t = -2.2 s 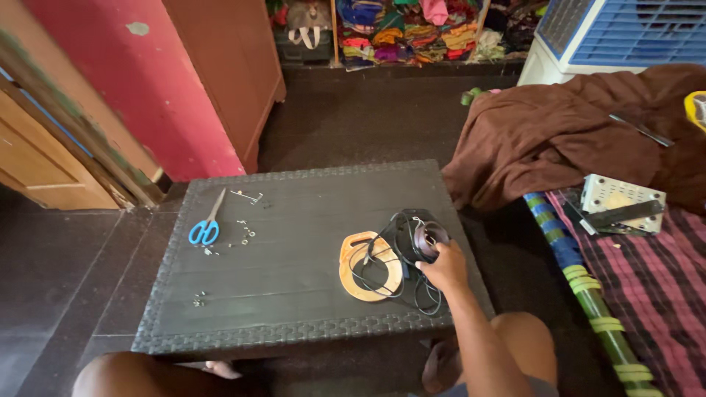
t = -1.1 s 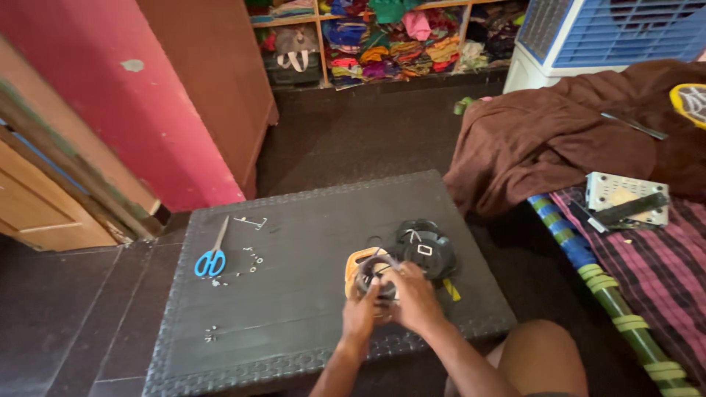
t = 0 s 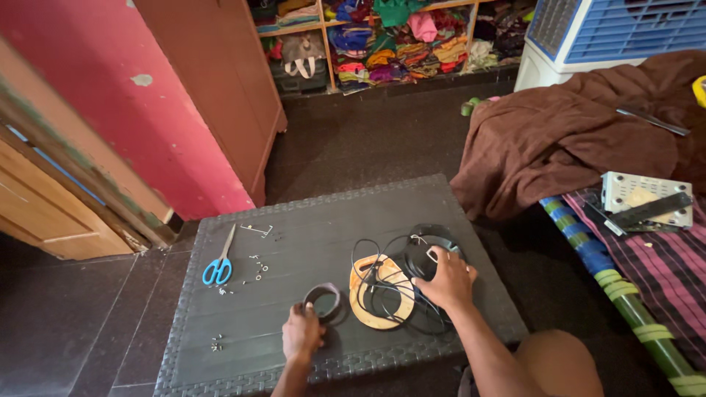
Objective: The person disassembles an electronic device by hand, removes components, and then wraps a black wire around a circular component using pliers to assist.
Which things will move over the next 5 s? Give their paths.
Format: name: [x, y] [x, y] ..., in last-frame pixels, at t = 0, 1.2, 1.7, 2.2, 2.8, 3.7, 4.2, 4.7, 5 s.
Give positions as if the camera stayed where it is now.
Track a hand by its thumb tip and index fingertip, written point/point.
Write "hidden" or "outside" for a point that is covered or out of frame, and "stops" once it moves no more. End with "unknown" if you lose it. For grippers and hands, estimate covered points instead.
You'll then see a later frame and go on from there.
dark purple ring: [322, 302] [310, 310] stops
black round disc with white connector: [425, 259] [406, 240] [359, 242] stops
black dish-shaped housing: [435, 247] [435, 252] [414, 234] [391, 229] stops
black power cord with plug: [394, 291] [420, 307] [407, 306] [419, 304] [366, 299] stops
left hand: [309, 305]/[305, 308] [406, 241]/[402, 230] [380, 274]/[376, 254] [421, 261]/[415, 250] [420, 279]/[399, 276] [411, 263]/[412, 264] [414, 261]/[417, 261] [412, 263]/[412, 256] [417, 262]/[411, 266]
right hand: [416, 282]/[433, 248] [454, 264]/[463, 255] [438, 239]/[440, 233] [436, 276]/[450, 261] [444, 282]/[448, 273] [441, 259]/[442, 257] [427, 262]/[425, 258] [425, 247]/[424, 246] [442, 241]/[437, 243]

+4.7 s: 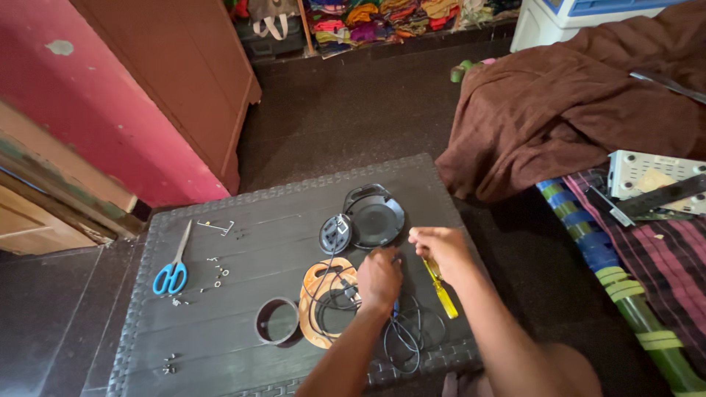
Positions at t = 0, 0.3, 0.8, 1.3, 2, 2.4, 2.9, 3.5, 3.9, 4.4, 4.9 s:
blue-handled pliers: [400, 275] [400, 275] [400, 275] [400, 275] [400, 275] [400, 275] [400, 275] [400, 275] [374, 274] [381, 275] [383, 281]
black power cord with plug: [355, 309] [355, 309] [355, 309] [355, 309] [355, 309] [355, 309] [355, 309] [355, 309] [326, 325] [312, 327] [313, 324]
small metal screws: hidden hidden hidden [392, 263] [282, 307] [223, 330] [217, 326] [209, 321] stops
left hand: [397, 259]/[396, 251] [403, 256]/[397, 261] [391, 263]/[387, 256] [386, 269]/[385, 268] [239, 371]/[237, 383] [215, 340]/[218, 329] [217, 338]/[215, 328] [357, 354]/[350, 321] [379, 320]/[372, 299] [366, 316]/[364, 307] [366, 319]/[367, 302]
right hand: [413, 238]/[412, 237] [432, 232]/[427, 233] [426, 243]/[419, 241] [394, 259]/[395, 252] [338, 291]/[339, 294] [226, 317]/[224, 315] [251, 326]/[248, 315] [402, 285]/[398, 287] [381, 295]/[393, 294] [398, 292]/[407, 285] [382, 318]/[401, 282]

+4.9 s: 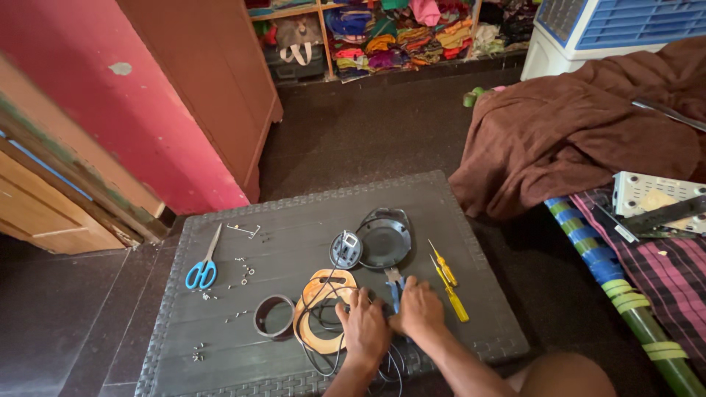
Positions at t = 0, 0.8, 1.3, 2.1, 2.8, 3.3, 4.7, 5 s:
black round disc with white connector: [346, 249] [346, 249] [346, 249] [332, 266] [319, 334] [323, 343] [236, 330] [242, 327]
blue-handled pliers: [396, 286] [445, 226] [446, 235] stops
black power cord with plug: [334, 318] [326, 315] [342, 313] [339, 314] [354, 315] [359, 317] [346, 318] [347, 337]
left hand: [381, 319]/[381, 304] [379, 316]/[373, 295] [281, 357]/[290, 330] [301, 324]/[317, 316] [317, 348]/[326, 328] [311, 355]/[323, 346] [225, 339]/[233, 331] [235, 346]/[234, 336]
right hand: [395, 320]/[413, 287] [444, 256]/[458, 238] [398, 257]/[396, 245] [339, 265]/[333, 254] [329, 349]/[339, 336] [348, 360]/[343, 338] [358, 314]/[349, 300] [289, 299]/[278, 282]

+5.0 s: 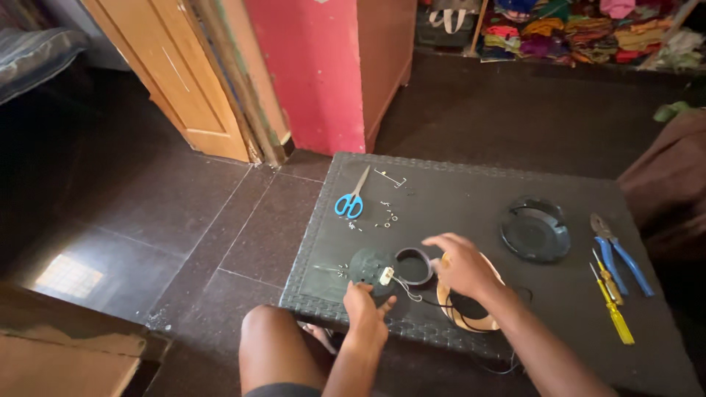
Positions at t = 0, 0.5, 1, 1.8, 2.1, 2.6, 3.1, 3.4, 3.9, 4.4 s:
dark purple ring: [413, 267] [440, 245] [518, 318] [507, 316] [499, 321] [501, 326] [504, 327] [516, 316] [508, 323] [493, 317]
black round disc with white connector: [373, 271] [379, 274] [472, 296] [478, 309] [476, 312] [478, 314] [482, 319] [499, 310] [495, 320] [490, 316]
black power cord with plug: [463, 315] [464, 312] [496, 367] [497, 374] [496, 375] [494, 376] [493, 377] [513, 374] hidden hidden
left hand: [368, 286]/[363, 277] [394, 286]/[377, 273] [473, 313]/[450, 272] [475, 316]/[474, 285] [468, 325]/[469, 293] [464, 316]/[470, 291] [469, 306]/[478, 319] [482, 318]/[490, 298] [481, 321]/[486, 312] [482, 312]/[481, 307]
right hand: [436, 262]/[428, 243] [431, 262]/[444, 219] [513, 348]/[531, 287] [509, 349]/[512, 282] [494, 357]/[490, 294] [494, 362]/[496, 285] [491, 352]/[506, 294] [507, 345]/[513, 284] [502, 366]/[496, 285] [492, 357]/[520, 271]

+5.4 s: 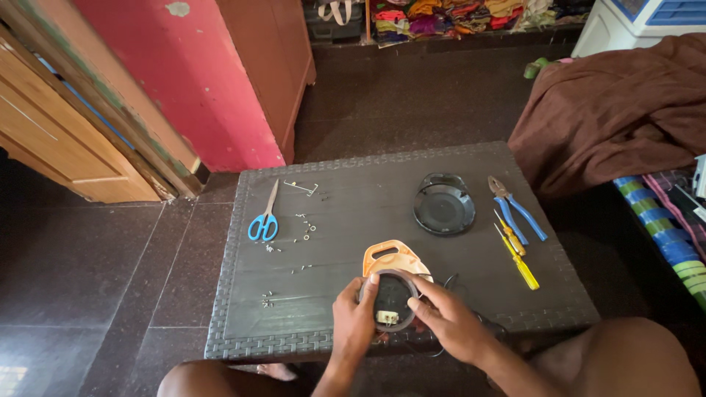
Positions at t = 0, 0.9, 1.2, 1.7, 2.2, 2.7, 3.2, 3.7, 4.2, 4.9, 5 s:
dark purple ring: [389, 300] [359, 284] [371, 291] [396, 296] [401, 306] [396, 291] [403, 299] [390, 309] [366, 292] [379, 319] [374, 314]
black round disc with white connector: [390, 301] [358, 286] [369, 293] [406, 299] [412, 310] [409, 294] [394, 297] [379, 305] [359, 292] [392, 330] [389, 323]
black power cord with plug: [455, 300] [424, 286] [424, 295] [449, 307] [449, 316] [458, 304] [446, 297] [446, 296] [404, 298] [418, 305] [420, 297]
left hand: [375, 273]/[383, 285] [330, 267]/[357, 278] [348, 271]/[376, 284] [379, 276]/[398, 291] [396, 288]/[416, 315] [377, 288]/[411, 294] [398, 291]/[377, 266] [392, 278]/[379, 275] [343, 255]/[356, 278] [397, 288]/[411, 331] [390, 284]/[410, 322]
right hand: [410, 304]/[399, 274] [403, 316]/[401, 310] [419, 303]/[415, 296] [434, 285]/[432, 281] [429, 279]/[421, 281] [392, 322]/[392, 265] [415, 306]/[401, 295] [414, 285]/[392, 321] [399, 316]/[396, 312] [407, 302]/[407, 304] [414, 302]/[402, 299]

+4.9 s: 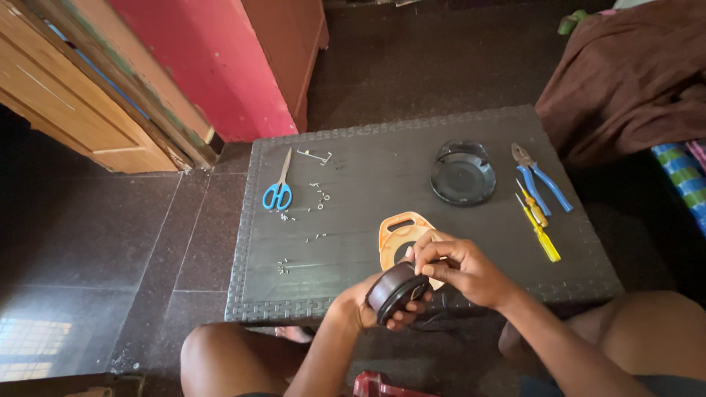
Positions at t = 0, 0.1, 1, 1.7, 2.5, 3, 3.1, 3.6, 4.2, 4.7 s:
dark purple ring: [392, 289] [387, 285] [420, 191] [417, 190] [381, 202] [385, 204] [385, 203] [384, 203] [400, 184] [380, 209]
black round disc with white connector: [405, 300] [402, 293] [427, 207] [418, 202] [380, 213] [384, 214] [384, 214] [384, 217] [403, 203] [388, 219]
black power cord with plug: [432, 276] [435, 268] [445, 259] [430, 248] [418, 252] [419, 257] [421, 257] [421, 248] [428, 258] [417, 259]
left hand: [411, 259]/[425, 301] [403, 255]/[423, 293] [378, 196]/[408, 207] [408, 206]/[394, 203] [356, 187]/[377, 192] [360, 189]/[389, 196] [360, 188]/[391, 194] [359, 194]/[395, 193] [367, 190]/[387, 190] [365, 186]/[373, 203]
right hand: [421, 273]/[421, 275] [429, 273]/[416, 270] [442, 202]/[446, 194] [433, 199]/[439, 196] [401, 206]/[401, 200] [408, 206]/[408, 200] [409, 204]/[408, 200] [409, 218]/[414, 201] [417, 192]/[420, 185] [390, 221]/[383, 209]

